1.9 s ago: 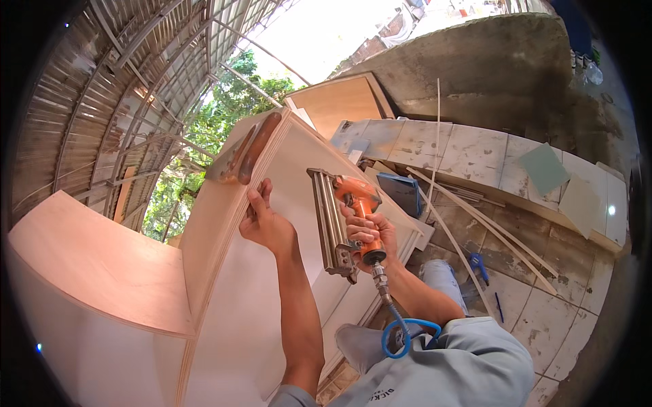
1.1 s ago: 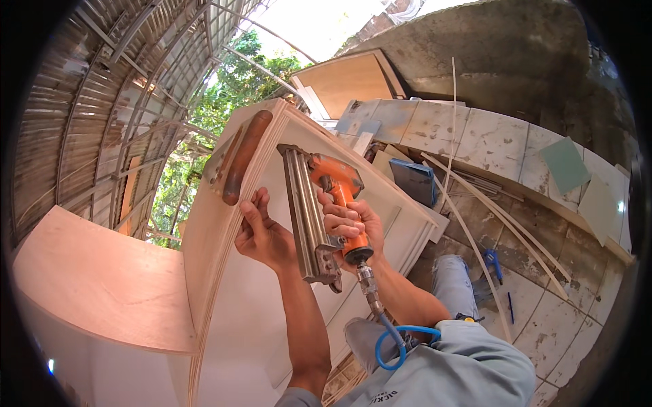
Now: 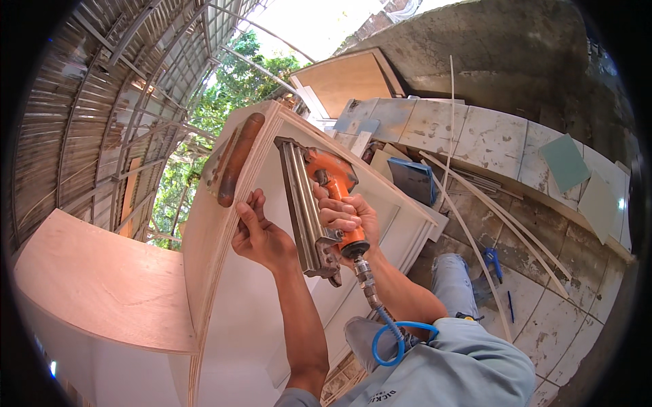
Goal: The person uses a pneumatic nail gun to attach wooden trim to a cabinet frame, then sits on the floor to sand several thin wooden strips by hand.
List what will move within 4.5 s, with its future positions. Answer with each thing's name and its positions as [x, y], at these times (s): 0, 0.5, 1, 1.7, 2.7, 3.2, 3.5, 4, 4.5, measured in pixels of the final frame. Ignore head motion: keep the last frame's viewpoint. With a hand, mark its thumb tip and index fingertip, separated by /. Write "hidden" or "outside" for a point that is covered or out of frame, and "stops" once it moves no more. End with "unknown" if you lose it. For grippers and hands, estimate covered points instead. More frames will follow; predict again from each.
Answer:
orange pneumatic nail gun: [323, 201] [323, 201] [323, 202] [339, 213] [315, 238] [305, 252] stops
left hand: [238, 204]/[252, 197] [237, 204]/[252, 198] [237, 205]/[251, 198] [239, 204]/[255, 195] [234, 226]/[247, 217] stops
right hand: [349, 199]/[321, 182] [349, 200]/[323, 185] [349, 200]/[323, 185] [361, 214]/[334, 200] [344, 238]/[312, 225] [334, 249]/[300, 240] stops

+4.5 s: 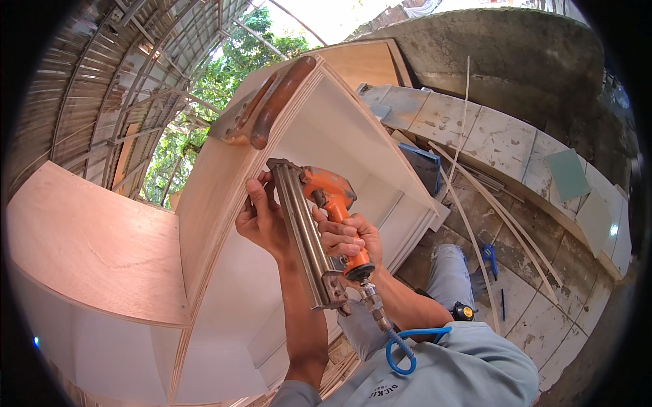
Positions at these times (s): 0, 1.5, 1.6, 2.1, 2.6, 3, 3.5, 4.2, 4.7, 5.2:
orange pneumatic nail gun: [321, 219] [296, 272] [295, 274] [290, 277] [291, 277] [290, 277] [290, 276] [299, 278] [277, 306] [266, 317]
left hand: [248, 181]/[266, 178] [213, 262]/[222, 254] [212, 263]/[220, 253] [213, 259]/[217, 243] [213, 260]/[216, 245] [213, 259]/[214, 248] [213, 259]/[212, 248] [212, 266]/[216, 254] [201, 300]/[206, 295] [201, 296]/[210, 286]
right hand: [351, 219]/[320, 208] [323, 269]/[290, 261] [322, 271]/[288, 264] [317, 274]/[285, 267] [317, 273]/[284, 266] [316, 274]/[283, 266] [316, 274]/[283, 266] [322, 277]/[292, 271] [299, 301]/[269, 299] [288, 312]/[258, 309]

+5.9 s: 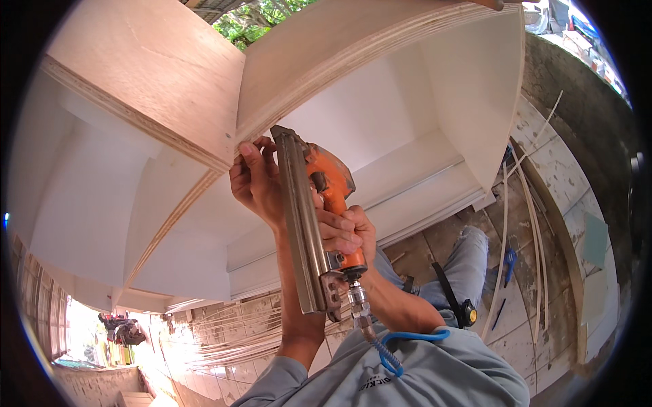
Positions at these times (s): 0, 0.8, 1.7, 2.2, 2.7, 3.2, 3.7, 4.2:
orange pneumatic nail gun: [319, 208] hidden [319, 224] [286, 232] [277, 234] [275, 233] [268, 232] [268, 229]
left hand: [241, 144]/[255, 141] [243, 146]/[257, 143] [206, 187]/[205, 175] [190, 205]/[193, 189] [196, 196]/[200, 185] [195, 192]/[200, 178] [195, 186]/[202, 175] [197, 186]/[205, 173]

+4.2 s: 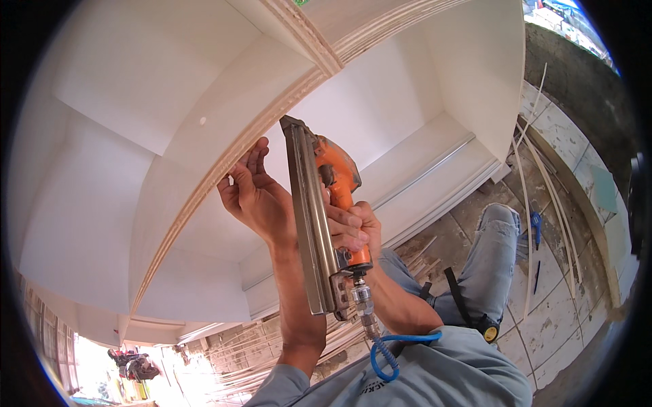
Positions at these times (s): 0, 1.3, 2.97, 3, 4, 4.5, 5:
orange pneumatic nail gun: [326, 205] [326, 203] [335, 242] [330, 241] [283, 239] stops
left hand: [226, 160]/[235, 146] [226, 163]/[234, 148] [210, 196]/[211, 183] [211, 196]/[211, 182] [206, 190]/[211, 176] [204, 190]/[211, 181] [203, 191]/[210, 182]
right hand: [357, 208]/[322, 185] [354, 206]/[322, 187] [360, 250]/[349, 253] [355, 249]/[347, 254] [309, 246]/[279, 228] stops

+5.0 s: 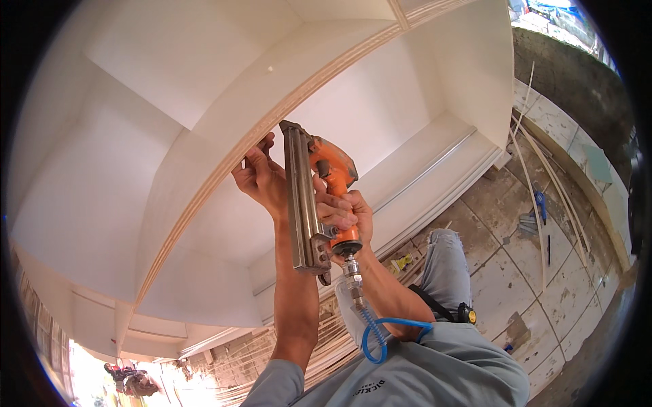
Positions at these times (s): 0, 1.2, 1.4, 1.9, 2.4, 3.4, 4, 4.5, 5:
orange pneumatic nail gun: [322, 191] [322, 193] [322, 204] [282, 233] [273, 239] [272, 241] [271, 242] [308, 235] [322, 241]
left hand: [245, 144]/[254, 137] [244, 148]/[251, 137] [246, 152]/[249, 139] [200, 209]/[201, 198] [201, 207]/[202, 199] [203, 203]/[205, 193] [199, 204]/[203, 191] [184, 233]/[183, 219] [179, 255]/[174, 244]
right hand: [347, 196]/[319, 176] [346, 198]/[319, 179] [346, 207]/[319, 190] [307, 231]/[275, 220] [298, 237]/[268, 225] [296, 240]/[267, 228] [295, 241]/[266, 230] [328, 236]/[312, 228] [339, 240]/[346, 247]

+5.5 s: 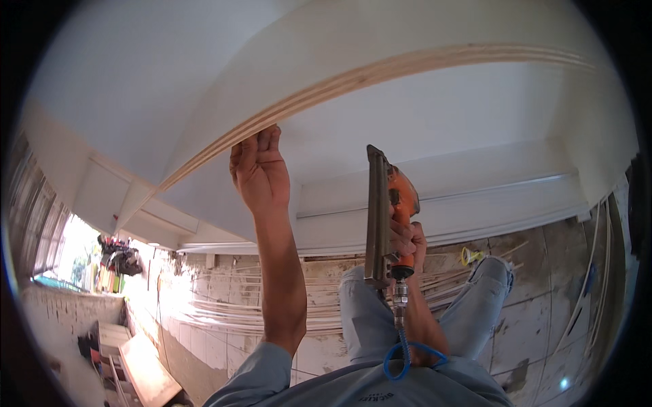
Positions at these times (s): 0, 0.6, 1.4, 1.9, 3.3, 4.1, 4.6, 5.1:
orange pneumatic nail gun: [392, 214] [362, 224] [379, 214] [328, 202] [323, 199] [324, 195] [324, 196] [313, 207]
left hand: [243, 137]/[241, 121] [261, 123]/[263, 109] [257, 119]/[257, 111] [245, 119]/[253, 111] [250, 115]/[261, 104] [247, 114]/[260, 104] [246, 114]/[258, 104] [228, 133]/[234, 121]
right hand: [411, 226]/[393, 209] [386, 236]/[378, 236] [406, 226]/[381, 203] [359, 209]/[332, 182] [354, 207]/[327, 178] [351, 202]/[326, 175] [351, 203]/[326, 176] [339, 212]/[313, 191]

